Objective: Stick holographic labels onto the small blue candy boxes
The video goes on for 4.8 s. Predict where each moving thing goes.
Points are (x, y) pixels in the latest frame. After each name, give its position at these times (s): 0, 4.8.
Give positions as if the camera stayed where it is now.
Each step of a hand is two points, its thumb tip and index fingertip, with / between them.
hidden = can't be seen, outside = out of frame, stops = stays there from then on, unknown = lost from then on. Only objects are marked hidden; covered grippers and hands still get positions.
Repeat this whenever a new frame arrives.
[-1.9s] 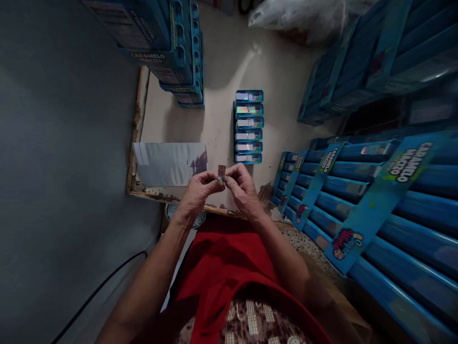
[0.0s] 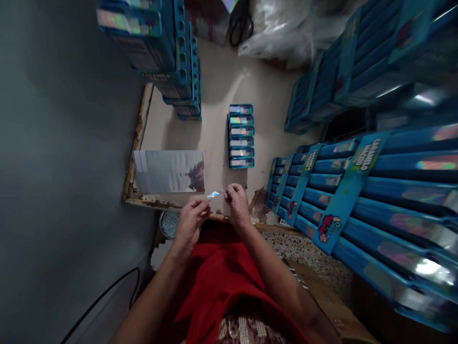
holographic label strip: (214, 194) (213, 100)
left hand: (212, 200)/(208, 203) (203, 100)/(204, 119)
right hand: (231, 186)/(229, 189) outside

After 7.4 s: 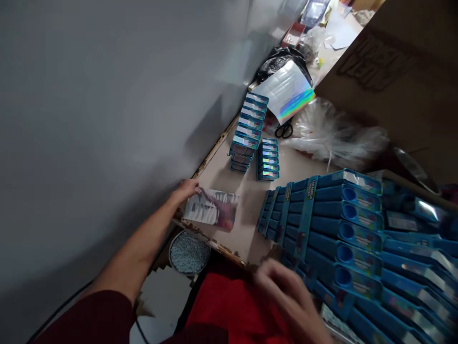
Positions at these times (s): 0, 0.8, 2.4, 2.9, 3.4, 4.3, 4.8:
holographic label sheet: (211, 208) (219, 214) (222, 203) stops
holographic label strip: hidden hidden (347, 192) (362, 190) (355, 194) stops
holographic label strip: hidden hidden (380, 218) (413, 227) outside (370, 216) (348, 211)
left hand: (201, 193)/(198, 189) (202, 200)/(202, 200) (341, 184)/(327, 192) unknown
right hand: (252, 269)/(255, 284) (205, 213)/(203, 206) (367, 195)/(364, 202) (376, 189)/(410, 210) (434, 190)/(445, 206) (368, 212)/(382, 206) (360, 210)/(386, 212)

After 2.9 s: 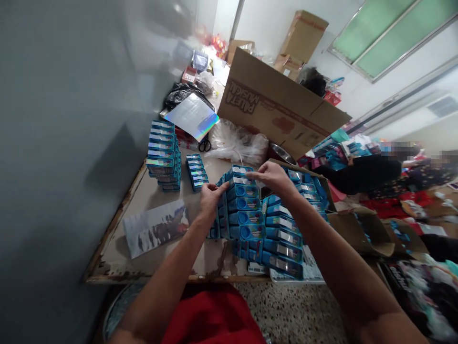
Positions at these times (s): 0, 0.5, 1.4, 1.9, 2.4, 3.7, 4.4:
holographic label sheet: (156, 227) (156, 227) (156, 227) (156, 227) hidden (153, 247) (150, 245)
holographic label strip: (250, 187) (255, 185) (238, 189) stops
holographic label strip: hidden hidden hidden hidden hidden (167, 256) (218, 249)
right hand: (244, 173)/(261, 179) (242, 166)/(257, 172) (241, 187)/(250, 181) (242, 188)/(256, 184) (175, 262)/(170, 266) (167, 259)/(168, 257) (228, 254)/(233, 258)

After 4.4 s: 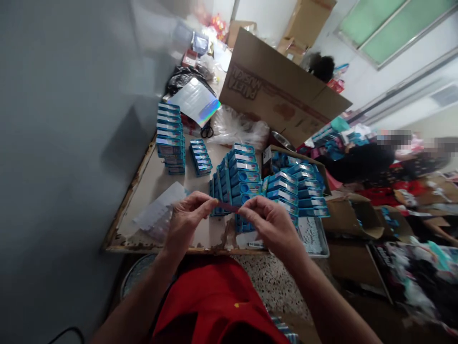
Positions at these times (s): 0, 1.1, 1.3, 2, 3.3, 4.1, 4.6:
holographic label sheet: (160, 212) (160, 212) (160, 212) (160, 212) (169, 219) (151, 241) (151, 241)
holographic label strip: (228, 206) (246, 177) stops
holographic label strip: hidden hidden (264, 186) (245, 186) stops
left hand: (217, 201)/(215, 205) (230, 179)/(219, 180) (259, 190)/(251, 189) (243, 183)/(231, 190) (157, 211)/(157, 209) (145, 222)/(150, 221) (146, 220)/(152, 220)
right hand: (238, 208)/(241, 214) (255, 168)/(267, 171) (251, 163)/(264, 169) (254, 184)/(263, 173) (194, 256)/(189, 260) (160, 234)/(157, 231) (159, 226)/(161, 226)

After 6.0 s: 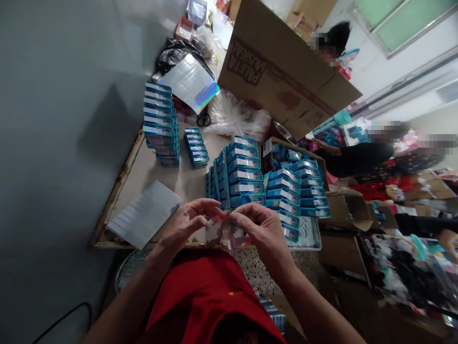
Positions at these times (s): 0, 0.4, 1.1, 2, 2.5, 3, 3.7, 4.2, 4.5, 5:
pack of six blue candy boxes: (245, 172) (245, 172) (245, 172) (238, 174) (200, 135) (203, 136) (198, 137) stops
holographic label strip: (243, 140) (243, 140) (243, 140) (234, 140) (196, 103) (196, 117) (191, 120) stops
holographic label strip: (243, 152) (243, 152) (243, 152) (234, 151) (197, 113) (200, 124) hidden hidden hidden hidden
holographic label strip: (244, 162) (244, 162) (244, 162) (234, 162) (198, 123) (202, 129) hidden hidden hidden hidden
holographic label strip: (245, 175) (245, 175) (245, 175) (235, 174) (199, 134) hidden hidden hidden hidden hidden
holographic label strip: (245, 187) (245, 187) (245, 187) (235, 189) (197, 147) (203, 145) stops
holographic label strip: (225, 213) (236, 209) (241, 203) (236, 203) (197, 159) (205, 152) stops
holographic label strip: (236, 242) (252, 233) (258, 229) (273, 191) (288, 170) (272, 190) (233, 160) (224, 152) (225, 156) (227, 155)
left hand: (209, 217)/(219, 206) (229, 211)/(223, 213) (239, 200)/(232, 209) (238, 168)/(223, 158) (206, 129)/(194, 120) (210, 135)/(202, 134) (229, 158)/(223, 163) (222, 151)/(217, 155) (223, 153)/(216, 159) (147, 199)/(133, 192)
right hand: (232, 213)/(234, 220) (249, 207)/(251, 215) (255, 198)/(258, 200) (254, 165)/(252, 182) (285, 135)/(262, 151) (279, 188)/(271, 180) (238, 159)/(236, 150) (229, 155)/(231, 143) (227, 156)/(235, 143) (239, 154)/(242, 143)

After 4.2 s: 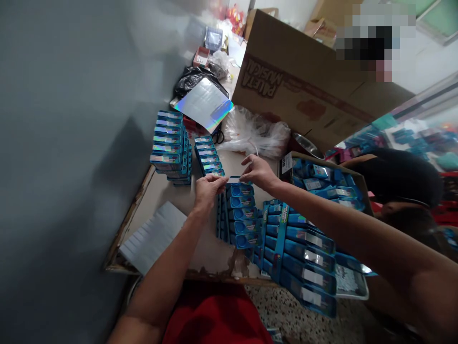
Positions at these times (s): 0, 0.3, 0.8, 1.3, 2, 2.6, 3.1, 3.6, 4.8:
holographic label sheet: (153, 239) (153, 239) (158, 235) (164, 241) (154, 269) (157, 240) (153, 237) stops
holographic label strip: hidden hidden hidden hidden hidden (177, 244) (207, 234) (236, 190) (238, 191)
holographic label strip: hidden hidden hidden hidden hidden hidden (215, 258) hidden (240, 205)
left hand: (230, 177)/(225, 181) (232, 178)/(226, 183) (157, 223)/(144, 215) (166, 226)/(161, 223) (161, 227)/(163, 229) (163, 220)/(164, 215) (201, 234)/(197, 238) (233, 190)/(226, 192) (233, 202)/(227, 207)
right hand: (240, 181)/(242, 166) (238, 181)/(247, 166) (250, 181)/(254, 168) (180, 247)/(178, 243) (170, 234)/(164, 226) (180, 247)/(184, 252) (216, 229)/(218, 234) (247, 188)/(247, 192) (252, 202)/(259, 191)

